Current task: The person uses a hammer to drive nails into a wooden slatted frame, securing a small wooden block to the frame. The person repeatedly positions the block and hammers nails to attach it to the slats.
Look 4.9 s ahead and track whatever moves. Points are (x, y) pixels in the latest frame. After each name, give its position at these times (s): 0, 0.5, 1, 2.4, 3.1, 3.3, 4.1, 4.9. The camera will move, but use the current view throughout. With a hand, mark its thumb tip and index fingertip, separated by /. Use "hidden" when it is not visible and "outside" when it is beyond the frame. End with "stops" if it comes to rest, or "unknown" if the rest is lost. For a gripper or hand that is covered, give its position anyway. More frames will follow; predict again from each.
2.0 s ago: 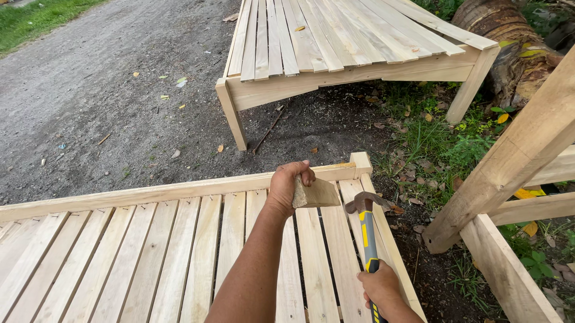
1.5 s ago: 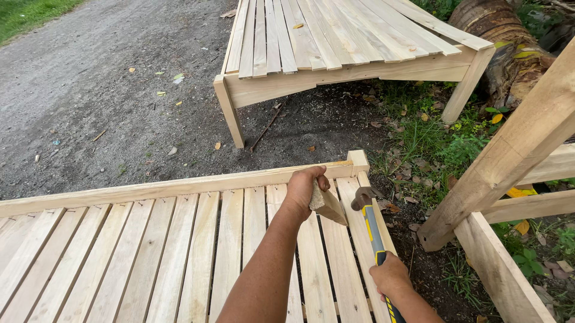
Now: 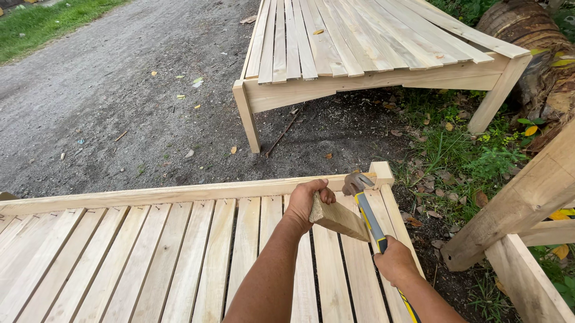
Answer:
claw hammer with yellow, grey and black handle: (376, 231) (381, 229) (379, 223) (375, 235) (385, 240) (382, 241) (385, 232) (384, 240)
small wedge-shaped wooden block: (339, 218) (338, 218) (340, 217) (339, 215) (334, 199) (282, 210) (273, 225) (273, 225)
left hand: (325, 181)/(323, 198) (324, 179)/(321, 195) (326, 178)/(322, 193) (326, 175)/(323, 192) (333, 156)/(331, 181) (333, 192)/(326, 203) (331, 261)/(332, 243) (327, 262)/(332, 245)
right hand: (379, 254)/(381, 242) (379, 253)/(388, 236) (379, 245)/(386, 230) (384, 264)/(385, 255) (380, 269)/(388, 266) (377, 273)/(384, 263) (377, 255)/(386, 265) (365, 259)/(372, 266)

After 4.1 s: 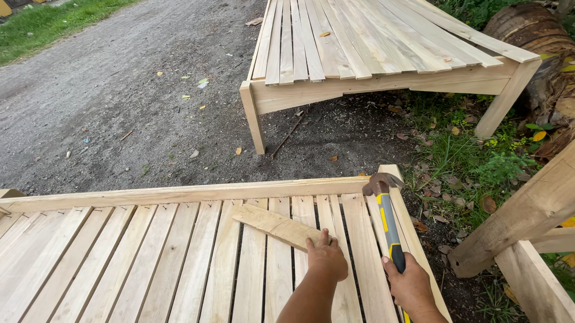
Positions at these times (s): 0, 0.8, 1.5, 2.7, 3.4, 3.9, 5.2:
claw hammer with yellow, grey and black handle: (392, 235) (391, 243) (388, 247) (386, 229) (379, 232) (383, 232) (407, 182)
right hand: (384, 258)/(392, 268) (371, 263)/(378, 270) (371, 258)/(378, 262) (380, 259)/(393, 255) (374, 259)/(386, 259) (379, 260)/(392, 258) (390, 205)/(401, 209)

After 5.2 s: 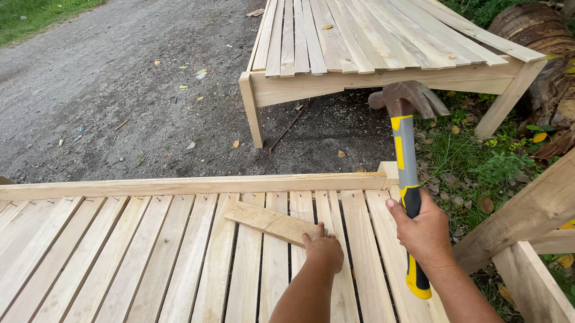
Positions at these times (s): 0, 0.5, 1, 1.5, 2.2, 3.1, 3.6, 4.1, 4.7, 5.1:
claw hammer with yellow, grey and black handle: (408, 179) (385, 230) (379, 230) (377, 237) (373, 245) (374, 247) (374, 247) (374, 247) (373, 243) (367, 227)
small wedge-shaped wooden block: (272, 223) (272, 223) (272, 221) (272, 220) (263, 211) (311, 169) (304, 174) (309, 183) stops
left hand: (327, 258)/(331, 236) (327, 264)/(332, 239) (327, 260)/(330, 234) (329, 253)/(334, 226) (310, 225)/(308, 222) (315, 176)/(315, 170) (310, 177)/(310, 170) (324, 183)/(309, 170) (325, 194)/(308, 166) (323, 192)/(306, 165)
right hand: (389, 203)/(400, 207) (378, 250)/(391, 254) (376, 261)/(386, 263) (372, 263)/(384, 265) (369, 275)/(383, 274) (369, 277)/(382, 276) (369, 277)/(381, 278) (369, 277)/(381, 276) (365, 271)/(377, 276) (357, 251)/(367, 250)

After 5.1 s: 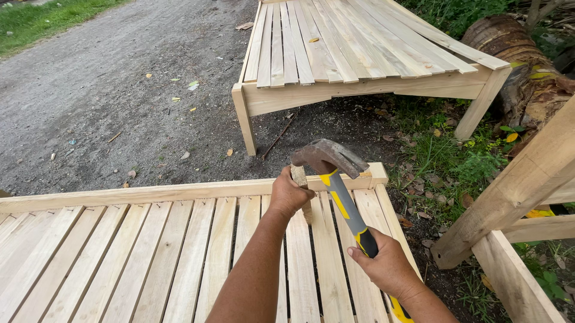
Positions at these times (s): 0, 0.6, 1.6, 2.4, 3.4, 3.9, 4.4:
claw hammer with yellow, grey and black handle: (357, 224) (370, 224) (345, 227) (348, 226) (346, 229) (349, 226) (338, 237)
small wedge-shaped wooden block: (303, 188) (304, 188) (306, 184) (305, 183) (305, 182) (307, 183) (324, 191)
left hand: (314, 194)/(298, 170) (315, 194)/(303, 174) (324, 187)/(308, 174) (322, 188)/(306, 175) (321, 191)/(308, 176) (316, 190)/(306, 175) (333, 203)/(316, 178)
right hand: (348, 247)/(358, 246) (361, 245)/(370, 245) (342, 254)/(350, 256) (343, 251)/(354, 249) (345, 256)/(355, 258) (343, 246)/(352, 244) (335, 258)/(346, 256)

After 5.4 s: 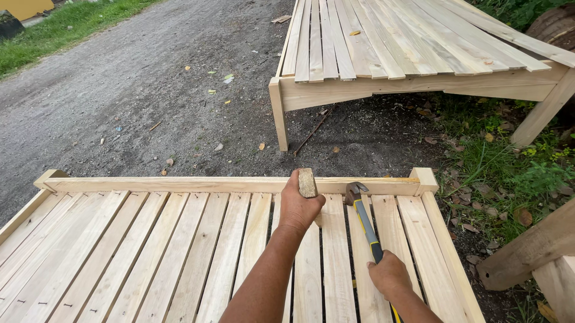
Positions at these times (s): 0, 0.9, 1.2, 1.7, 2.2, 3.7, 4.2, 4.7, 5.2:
claw hammer with yellow, grey and black handle: (371, 236) (361, 223) (367, 218) (367, 222) (369, 233) (387, 233) (361, 232) (370, 227) (371, 220)
small wedge-shaped wooden block: (309, 188) (307, 186) (310, 183) (314, 185) (318, 189) (322, 186) stops
left hand: (320, 197)/(308, 173) (318, 188)/(307, 172) (320, 190)/(310, 175) (327, 197)/(315, 176) (329, 197)/(319, 177) (332, 200)/(322, 180) (335, 202)/(326, 183) stops
right hand: (370, 264)/(381, 263) (355, 248)/(366, 247) (361, 248)/(371, 244) (362, 253)/(374, 257) (365, 263)/(372, 261) (379, 262)/(389, 268) (365, 259)/(373, 250) (368, 250)/(375, 243) (367, 243)/(377, 243)

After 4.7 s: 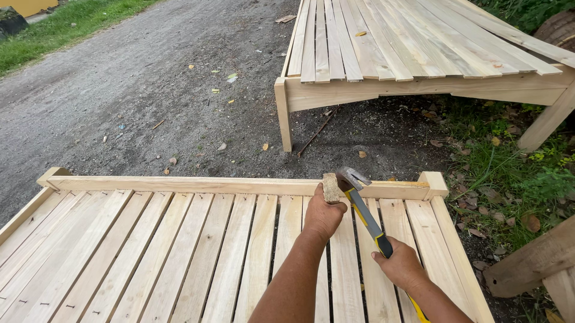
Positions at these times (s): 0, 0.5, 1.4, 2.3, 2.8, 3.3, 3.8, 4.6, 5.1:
claw hammer with yellow, grey and black handle: (375, 230) (377, 223) (373, 232) (364, 248) (361, 244) (366, 256) (365, 258) (362, 244) (363, 243)
small wedge-shaped wooden block: (332, 190) (331, 190) (329, 189) (348, 217) (349, 183) (357, 218) (354, 225) (308, 186) (291, 190)
left hand: (342, 207)/(335, 190) (341, 205)/(333, 187) (340, 205)/(333, 186) (356, 229)/(342, 202) (355, 191)/(345, 172) (361, 225)/(354, 199) (361, 235)/(356, 208) (320, 197)/(314, 168) (305, 206)/(297, 175)
right hand: (373, 253)/(380, 247) (372, 247)/(382, 247) (373, 254)/(382, 252) (361, 270)/(372, 271) stops

